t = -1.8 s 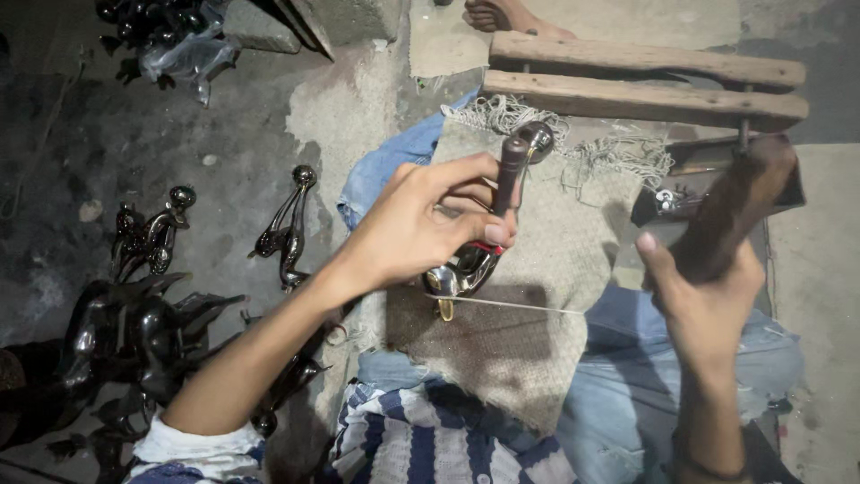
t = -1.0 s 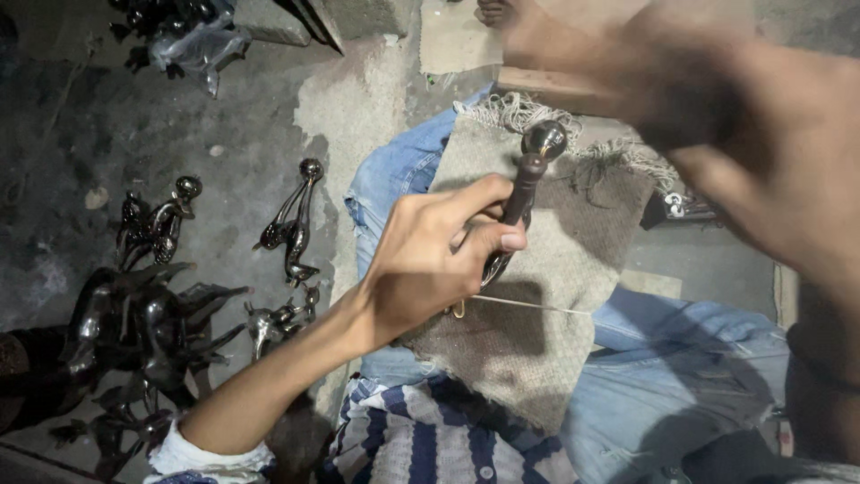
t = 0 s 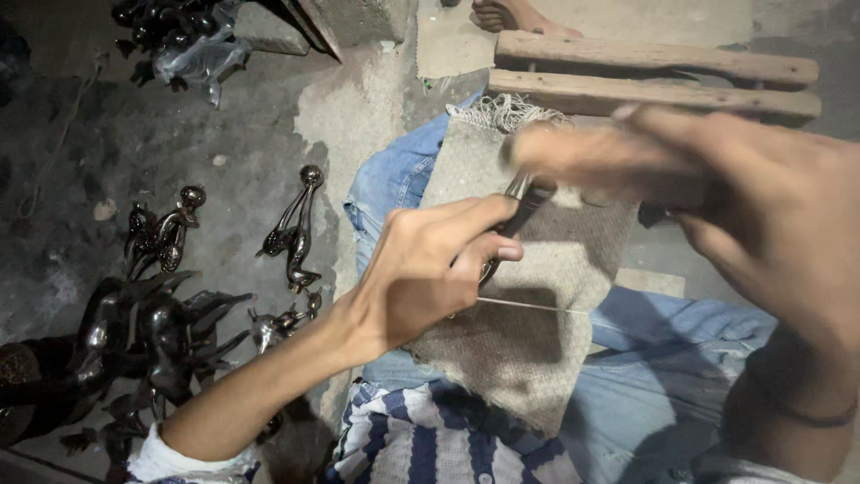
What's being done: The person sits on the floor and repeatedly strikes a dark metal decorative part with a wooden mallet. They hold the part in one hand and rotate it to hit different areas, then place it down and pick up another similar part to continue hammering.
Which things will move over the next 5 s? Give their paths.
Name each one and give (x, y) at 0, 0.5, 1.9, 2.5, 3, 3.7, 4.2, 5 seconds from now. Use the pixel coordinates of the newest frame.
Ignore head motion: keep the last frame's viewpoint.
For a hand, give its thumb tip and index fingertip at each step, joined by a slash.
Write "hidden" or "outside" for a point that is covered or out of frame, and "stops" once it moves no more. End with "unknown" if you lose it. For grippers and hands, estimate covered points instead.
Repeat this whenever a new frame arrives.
wooden mallet stick: (618, 161) (754, 132) (671, 270) (773, 356) (759, 223) (702, 87) (669, 148) (705, 292)
dark metal chisel with red band: (519, 218) (540, 229) (577, 253) (572, 212) (535, 208) (519, 205) (510, 201) (576, 260)
left hand: (503, 236)/(514, 212) (520, 250)/(535, 223) (536, 271)/(599, 235) (552, 238)/(602, 209) (501, 227)/(546, 186) (496, 224)/(523, 189) (501, 232)/(516, 215) (540, 281)/(597, 243)
right hand: (661, 192)/(649, 105) (664, 209)/(696, 122) (642, 295)/(701, 243) (685, 333)/(739, 323) (680, 249)/(713, 234) (637, 168)/(682, 82) (667, 218)/(699, 119) (646, 307)/(682, 300)

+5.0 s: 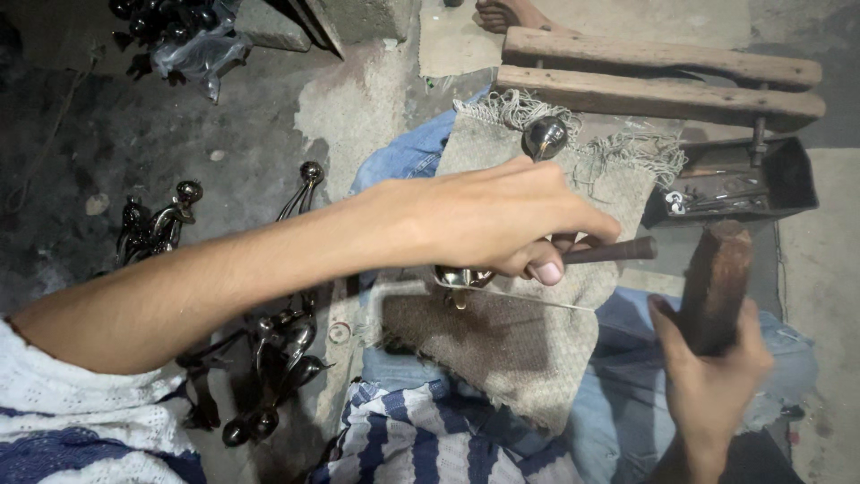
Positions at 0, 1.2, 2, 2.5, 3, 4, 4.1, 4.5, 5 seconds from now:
wooden mallet stick: (715, 289) (741, 293) (658, 180) (654, 209) (754, 304) hidden hidden hidden hidden
dark metal chisel with red band: (591, 253) (556, 196) (555, 205) (551, 213) (485, 238) (356, 287) (402, 272) (405, 332) (411, 379)
dark metal animal figurine with ball: (473, 273) (473, 273) (473, 273) (473, 273) (473, 273) (473, 273) (473, 273) (512, 277) (521, 279)
white holding cord: (519, 297) (519, 297) (519, 297) (519, 297) (519, 297) (484, 290) (496, 282) (459, 341) (429, 403)
left hand: (555, 274)/(612, 236) (540, 235)/(562, 200) (528, 230)/(552, 204) (533, 234)/(556, 220) outside (406, 309)/(387, 284) (442, 296)/(422, 263) (433, 343)/(425, 328) (413, 400)/(425, 400)
right hand: (655, 304)/(691, 297) (664, 306)/(722, 277) (680, 218)/(694, 143) (680, 255)/(706, 180) (688, 321)/(724, 309) (576, 328)/(587, 284) (526, 295)/(502, 241) (554, 309)/(527, 258) (537, 304)/(496, 239)

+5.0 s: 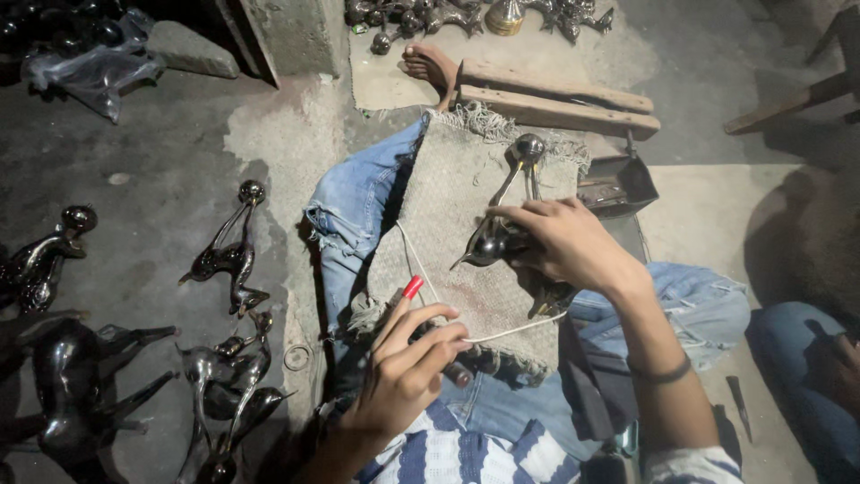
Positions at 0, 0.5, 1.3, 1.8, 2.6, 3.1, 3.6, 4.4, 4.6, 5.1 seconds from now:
dark metal chisel with red band: (435, 336) (414, 332) (297, 171) (320, 254) (326, 213) (349, 239) (359, 224) (365, 247) (365, 248) (352, 257)
dark metal animal figurine with ball: (513, 237) (559, 183) (454, 215) (402, 293) (409, 248) (410, 274) (414, 268) (415, 289) stops
white holding cord: (470, 339) (397, 271) (411, 258) (425, 244) (425, 244) (425, 244) (425, 244) (425, 244) (425, 244) (433, 204)
left hand: (437, 359)/(456, 347) (442, 331)/(445, 328) (338, 164)/(317, 174) (346, 244)/(342, 248) (353, 212)/(343, 211) (367, 243)/(354, 232) (375, 233)/(359, 224) (372, 253)/(366, 247) (371, 254)/(365, 244) (375, 259)/(358, 260)
right hand: (525, 259)/(491, 206) (551, 199)/(582, 131) (460, 205)/(453, 142) (406, 284)/(406, 236) (418, 235)/(423, 188) (419, 263)/(422, 221) (427, 254)/(428, 212) (428, 291)/(441, 204) (429, 295)/(429, 218) (425, 283)/(434, 219)

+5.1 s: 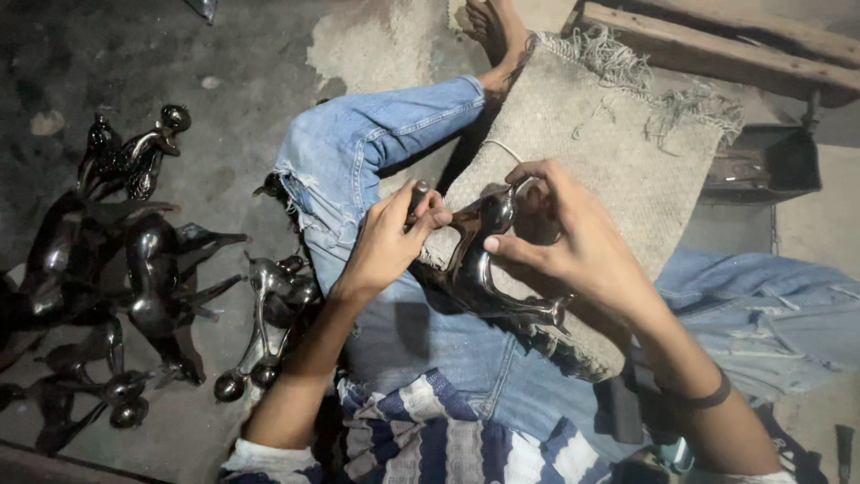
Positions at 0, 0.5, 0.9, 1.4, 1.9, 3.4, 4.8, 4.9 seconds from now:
wooden mallet stick: hidden hidden hidden hidden hidden (747, 266) (690, 52) (622, 91)
dark metal chisel with red band: (415, 202) (416, 193) (419, 193) (422, 194) (409, 197) (574, 158) (545, 130) (549, 128)
white holding cord: (521, 161) (527, 166) (532, 173) (480, 252) (593, 222) stops
left hand: (439, 209)/(421, 207) (431, 204)/(418, 207) (444, 209)/(424, 201) (440, 207)/(429, 191) (440, 206)/(419, 203) (553, 167)/(595, 123) (542, 159)/(555, 103) (541, 161)/(552, 105)
right hand: (490, 249)/(516, 175) (554, 192)/(549, 155) (557, 188)/(561, 172) (552, 303)/(530, 249) (626, 227)/(624, 202) (777, 247)/(732, 267) (663, 129)/(664, 78) (656, 129)/(654, 74)

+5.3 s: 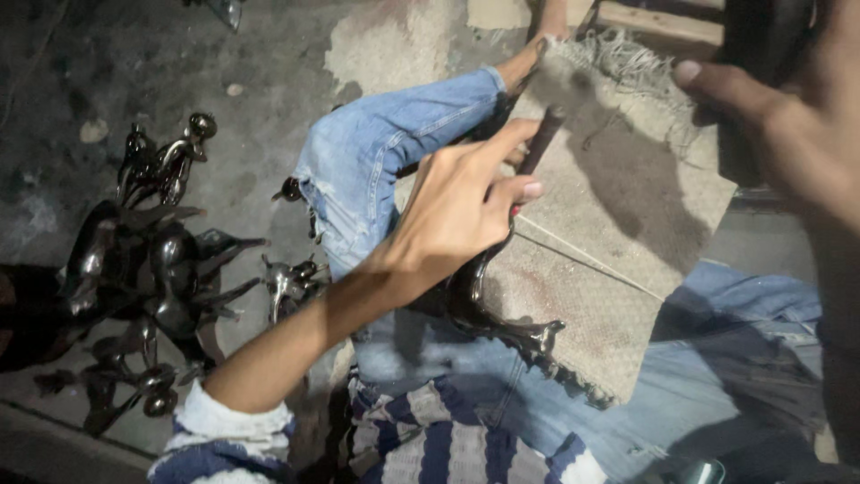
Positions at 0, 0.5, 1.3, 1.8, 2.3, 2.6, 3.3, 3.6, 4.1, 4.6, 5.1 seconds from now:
wooden mallet stick: (766, 67) (661, 40) (739, 256) (757, 178) (766, 265) (776, 311) (685, 302) (751, 292) (724, 241) (777, 214) (744, 129)
dark metal chisel with red band: (536, 153) (510, 153) (583, 167) (586, 174) (593, 205) (595, 220) (589, 236) (593, 224) (589, 201) (576, 190) (540, 173)
left hand: (527, 184)/(538, 132) (525, 184)/(504, 130) (563, 195)/(592, 140) (556, 198)/(600, 156) (564, 219)/(618, 181) (565, 234)/(621, 202) (564, 248)/(628, 229) (565, 233)/(625, 209) (563, 220)/(612, 174) (539, 197)/(584, 165) (518, 188)/(542, 159)
right hand: (692, 68)/outside (635, 103)/(621, 41) (692, 292)/(757, 271) (688, 253)/(732, 184) (685, 285)/(838, 227) (681, 315)/(793, 261) (655, 345)/(743, 300) (664, 329)/(782, 299) (677, 281)/(755, 216) (705, 236)/(838, 178) (700, 190)/(713, 114)

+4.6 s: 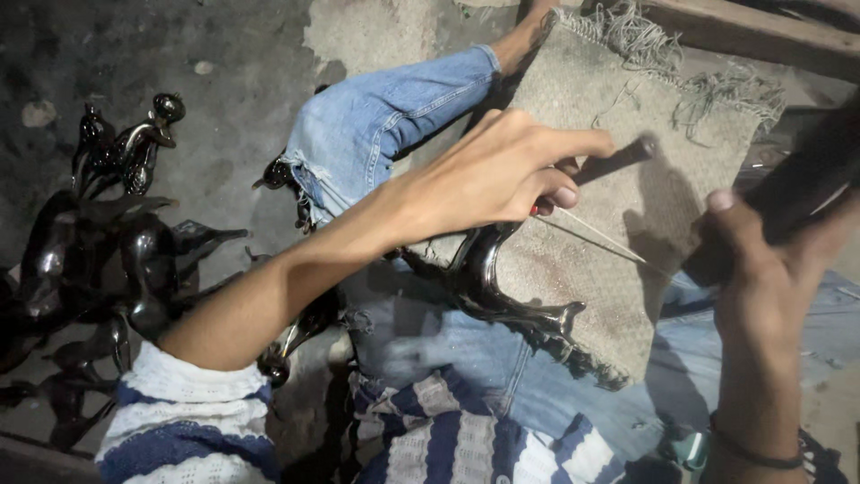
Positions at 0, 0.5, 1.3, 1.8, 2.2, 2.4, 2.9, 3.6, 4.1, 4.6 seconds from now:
wooden mallet stick: (793, 188) (778, 101) (630, 164) (764, 245) (708, 204) (748, 203) (769, 223) (709, 245) (758, 271) (722, 278)
dark metal chisel with red band: (599, 168) (564, 150) (497, 163) (573, 154) (607, 162) (607, 160) (607, 162) (612, 205) (611, 222) (609, 227)
left hand: (559, 176)/(608, 141) (541, 167)/(567, 135) (515, 179)/(512, 156) (569, 192)/(581, 138) (584, 191)/(613, 138) (582, 191)/(614, 138) (583, 194)/(620, 134) (564, 211)/(625, 185) (562, 225)/(624, 204) (576, 228)/(636, 208)
right hand: (720, 213)/(854, 151) (727, 165)/(748, 85) (712, 204)/(687, 127) (672, 270)/(736, 231) (668, 287)/(740, 211) (675, 285)/(744, 210) (687, 274)/(773, 195) (669, 286)/(797, 245) (658, 325)/(731, 241) (655, 336)/(771, 278)

